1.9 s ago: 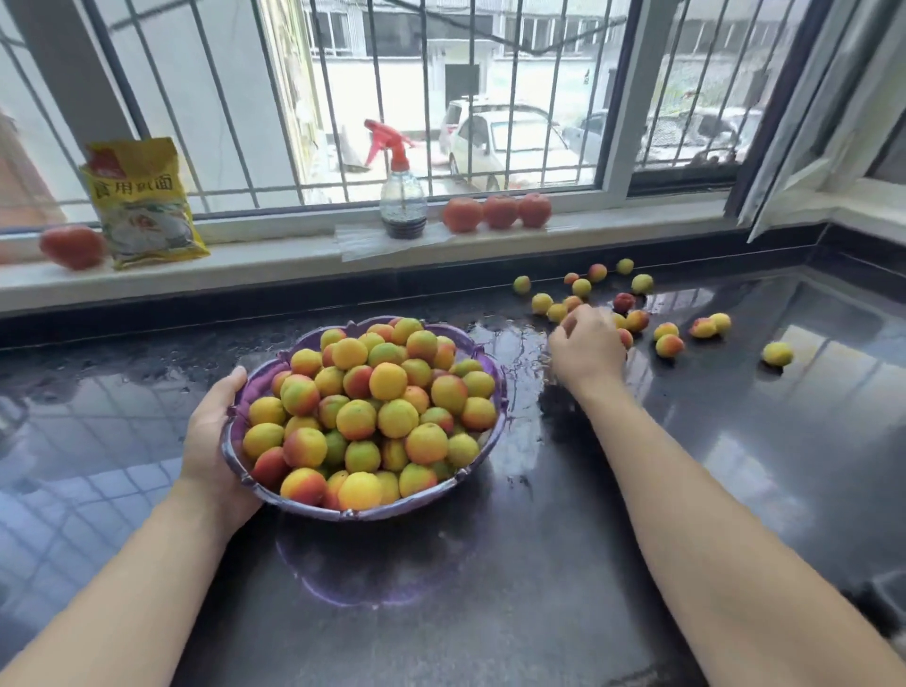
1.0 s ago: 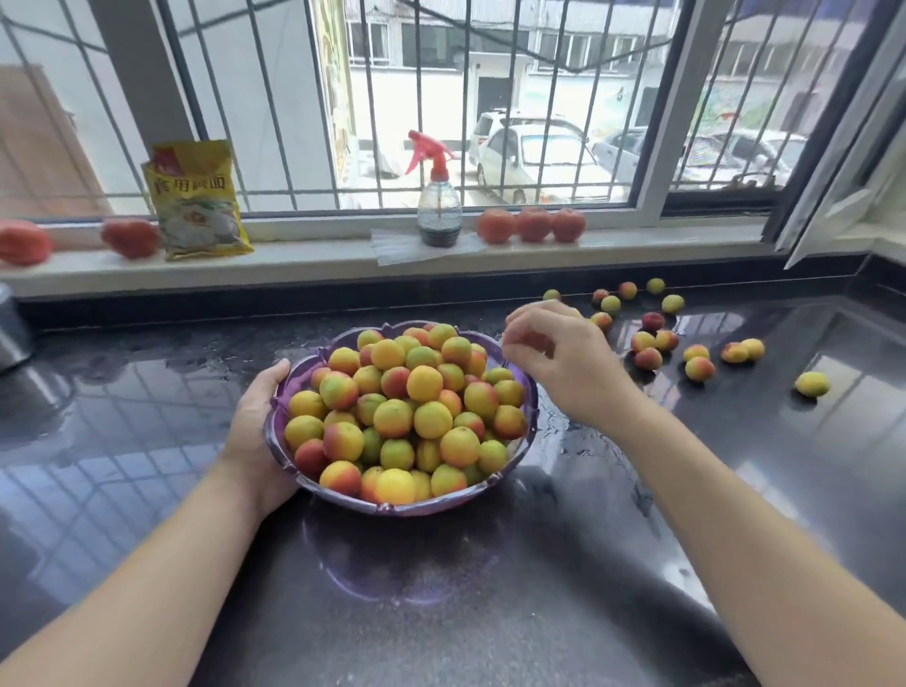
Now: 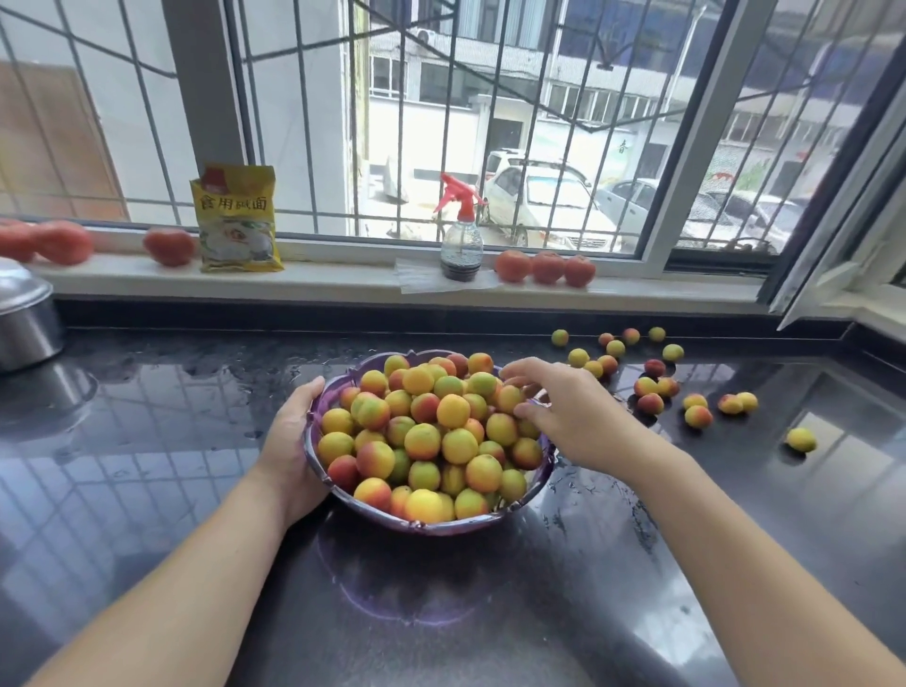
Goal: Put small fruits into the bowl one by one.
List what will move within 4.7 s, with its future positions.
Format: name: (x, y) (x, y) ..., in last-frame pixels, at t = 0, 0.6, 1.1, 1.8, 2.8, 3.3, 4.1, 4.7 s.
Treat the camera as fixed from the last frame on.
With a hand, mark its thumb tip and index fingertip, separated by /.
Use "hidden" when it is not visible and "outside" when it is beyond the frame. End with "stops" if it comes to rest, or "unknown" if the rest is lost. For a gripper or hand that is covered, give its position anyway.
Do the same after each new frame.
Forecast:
purple bowl: (430, 443) (430, 443) (430, 443) (430, 443) (430, 443) (430, 443) (445, 450) (448, 461)
small red plum: (650, 404) hidden hidden (633, 400) (455, 364) (457, 365) hidden hidden
small green plum with red blush: (698, 416) (698, 416) (698, 416) (698, 416) (698, 416) (698, 416) (681, 412) (555, 423)
left hand: (327, 378)/(378, 391) (327, 379)/(374, 390) (328, 379)/(376, 390) (328, 376)/(376, 389) (326, 377)/(381, 390) (327, 383)/(370, 385) (327, 429)/(338, 396) (315, 433)/(331, 412)
right hand: (519, 402)/(501, 374) (615, 399)/(604, 381) (624, 410)/(631, 399) (627, 408)/(638, 398) (458, 351)/(459, 350) (607, 425)/(595, 414) (679, 427)/(678, 407) (569, 422)/(547, 406)

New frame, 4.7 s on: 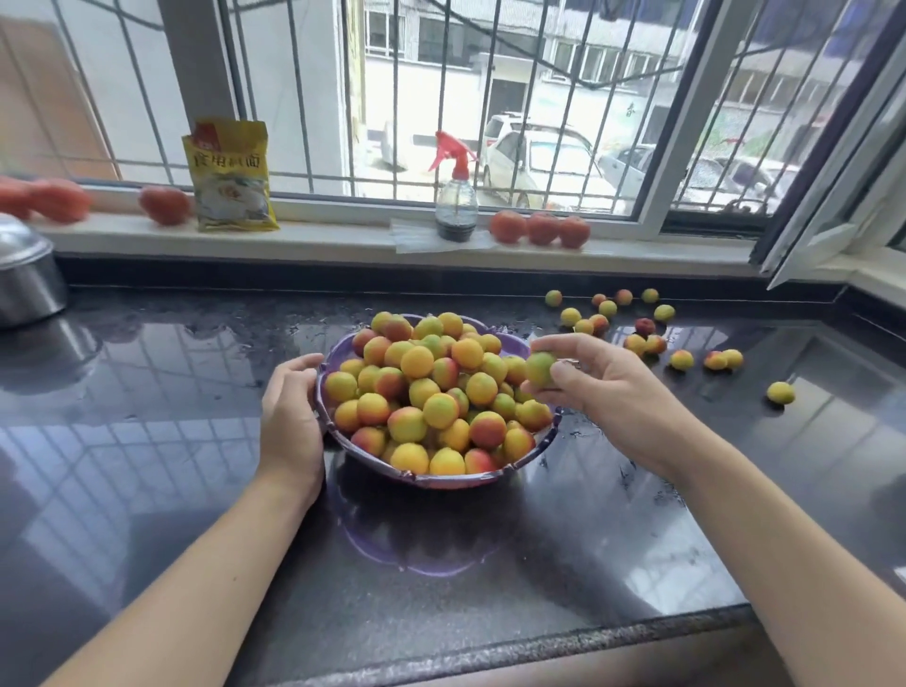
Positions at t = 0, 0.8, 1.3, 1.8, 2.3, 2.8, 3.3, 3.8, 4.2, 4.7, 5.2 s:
small green plum with red blush: (541, 370) (520, 382) stops
small yellow plum with red blush: (634, 344) (634, 344) (630, 345) (627, 346) (623, 347) (556, 357) (519, 404) stops
small yellow-green plum: (583, 327) (583, 327) (583, 327) (583, 327) (583, 327) (583, 327) (583, 327) (583, 327) (583, 327) (583, 328) (553, 330)
right hand: (553, 366)/(532, 351) (521, 378)/(522, 366) (622, 337)/(610, 334) (614, 354)/(622, 328) (619, 349)/(628, 337) (566, 364)/(553, 340) (519, 418)/(506, 387) (600, 369)/(586, 364) (577, 330)/(589, 313) (578, 330)/(581, 317) (544, 336)/(542, 321)

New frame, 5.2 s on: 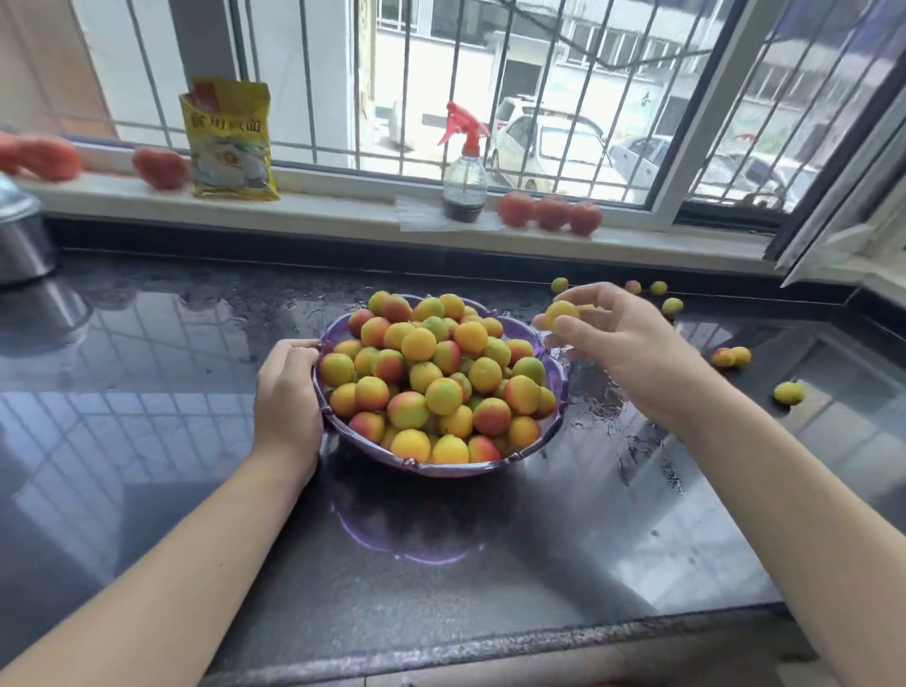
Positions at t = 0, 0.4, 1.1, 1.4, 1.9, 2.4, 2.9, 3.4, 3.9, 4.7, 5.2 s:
small yellow-green plum: (562, 316) (484, 375) stops
small yellow plum: (579, 306) (579, 306) (579, 306) (579, 306) (572, 307) (565, 307) (467, 324) (447, 355) (456, 356) stops
small orange-red plum: (605, 312) (605, 312) (605, 312) (605, 312) (605, 312) (605, 312) (605, 312) (605, 312) hidden hidden (564, 318)
right hand: (552, 321)/(550, 306) (483, 386)/(477, 353) (592, 355)/(586, 342) (603, 345)/(593, 319) (601, 325)/(585, 313) (555, 307)/(559, 295) (455, 333)/(458, 304) (429, 364)/(435, 340) (565, 309)/(555, 312) (596, 328)/(588, 316) (564, 321)/(559, 300)

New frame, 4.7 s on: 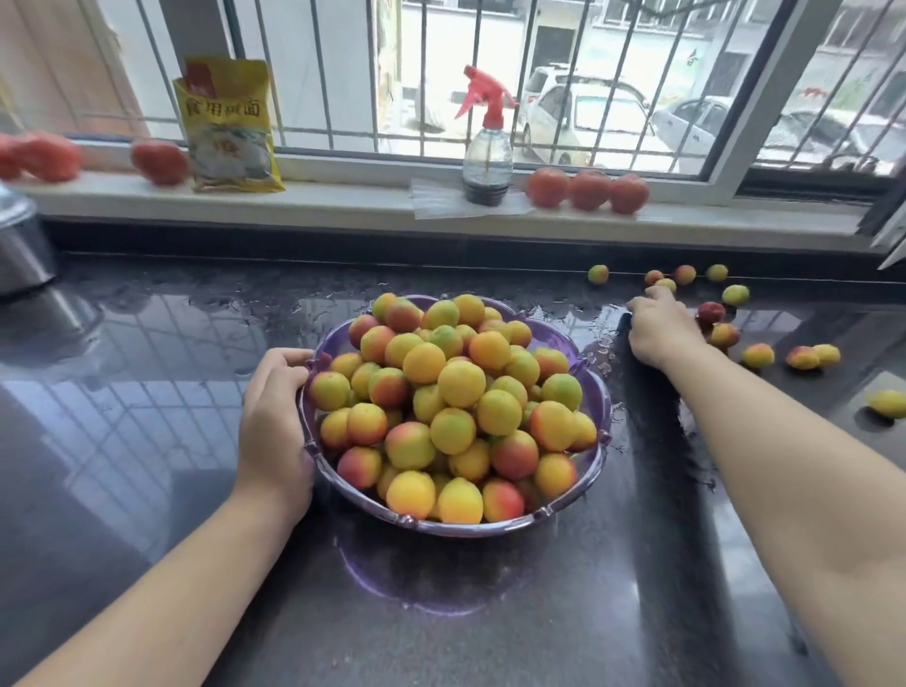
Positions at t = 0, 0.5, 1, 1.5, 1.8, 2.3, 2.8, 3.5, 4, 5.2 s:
purple bowl: (454, 416) (454, 416) (454, 416) (454, 416) (454, 416) (454, 416) (454, 416) (454, 416) (471, 407) (479, 387)
small orange-red plum: hidden (605, 320) (531, 318) (536, 330) stops
small golden plum: (757, 356) (757, 356) (757, 356) (757, 356) (757, 356) (757, 356) (749, 351) (738, 346) (524, 314) (526, 304)
left hand: (304, 370)/(324, 367) (304, 370)/(324, 367) (304, 367)/(329, 367) (304, 370)/(330, 370) (307, 370)/(332, 370) (310, 366)/(339, 359) (319, 364)/(355, 344) (312, 374)/(356, 364) (312, 369)/(329, 322) (353, 403)/(330, 338)
right hand: (642, 325)/(633, 310) (604, 321)/(599, 296) (535, 317)/(534, 294) (539, 325)/(535, 313) (531, 326)/(530, 321) (663, 380)/(652, 366) (725, 360)/(740, 339) (742, 344)/(736, 338) (511, 336)/(506, 284) (690, 374)/(683, 342)

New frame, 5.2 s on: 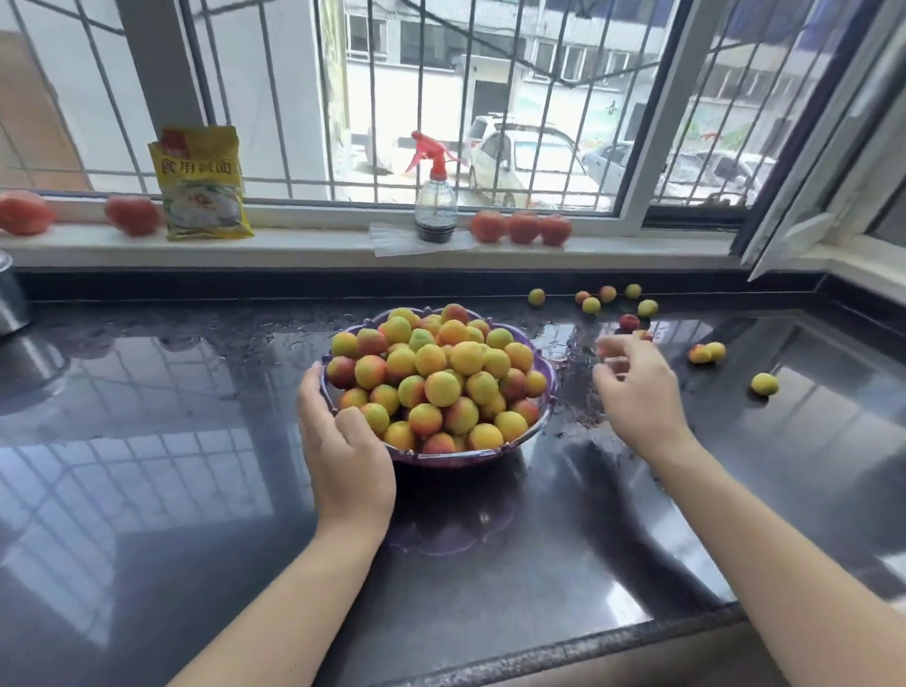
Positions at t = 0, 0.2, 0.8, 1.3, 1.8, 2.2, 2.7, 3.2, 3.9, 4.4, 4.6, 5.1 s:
purple bowl: (439, 390) (457, 370) stops
small crimson and yellow plum: (643, 336) (643, 336) (560, 320) (463, 301) (460, 311) stops
small olive-green plum: (537, 297) (537, 297) (537, 297) (537, 297) (537, 297) (537, 297) (537, 297) (534, 297) (423, 289) (424, 311) stops
left hand: (336, 406)/(312, 356) (359, 390)/(339, 346) (358, 374)/(344, 336) (351, 365)/(343, 329) (355, 364)/(352, 326) (355, 353)/(377, 334) (354, 355)/(375, 331) (353, 356)/(372, 332) (357, 359)/(383, 335) (359, 358)/(379, 335) (358, 358)/(378, 336) (364, 343)/(365, 331)
right hand: (605, 368)/(598, 343) (618, 387)/(619, 361) (628, 344)/(616, 338) (457, 309)/(446, 293) (456, 309)/(447, 304) (583, 267)/(572, 264) (547, 311)/(541, 295) (528, 298)/(533, 289) (412, 272)/(420, 280) (407, 293)/(426, 293) (458, 255)/(465, 266) (613, 343)/(609, 336)

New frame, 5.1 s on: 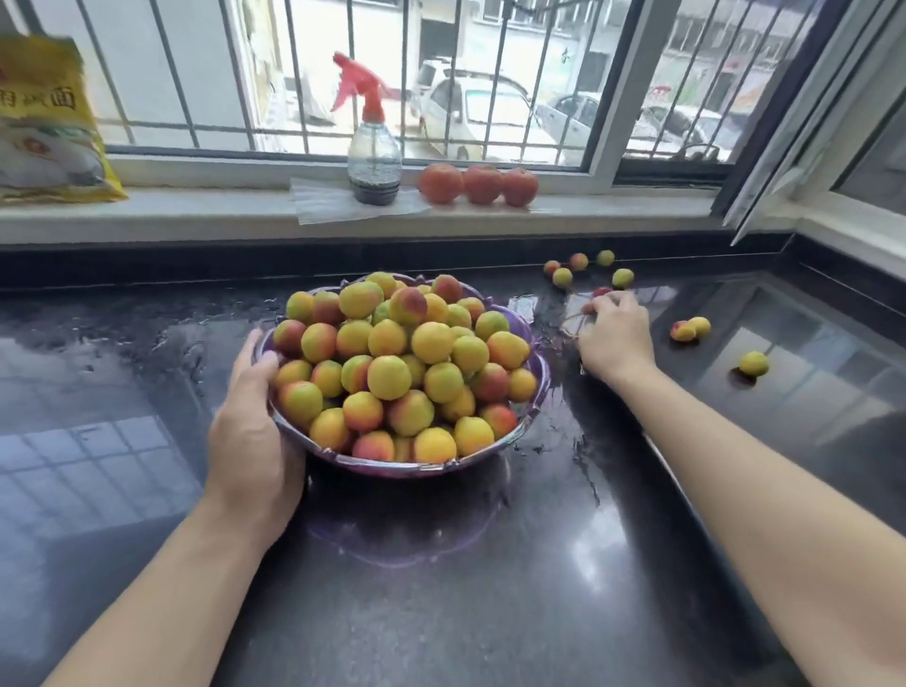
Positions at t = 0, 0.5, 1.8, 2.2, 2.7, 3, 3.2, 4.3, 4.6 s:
small dark red and orange plum: (602, 295) (591, 296) (482, 222) (438, 265) (434, 294) (443, 287) (458, 272) (441, 303) (441, 303)
left hand: (277, 351)/(284, 330) (273, 347)/(269, 326) (271, 366)/(312, 335) (271, 332)/(321, 316) (277, 327)/(328, 313) (281, 326)/(328, 314) (278, 327)/(325, 316) stops
right hand: (592, 324)/(587, 315) (596, 302)/(591, 301) (478, 221)/(461, 194) (446, 263)/(418, 253) (437, 291)/(419, 280) (445, 276)/(426, 274) (453, 253)/(422, 253) (581, 304)/(572, 287) (547, 291)/(540, 282)

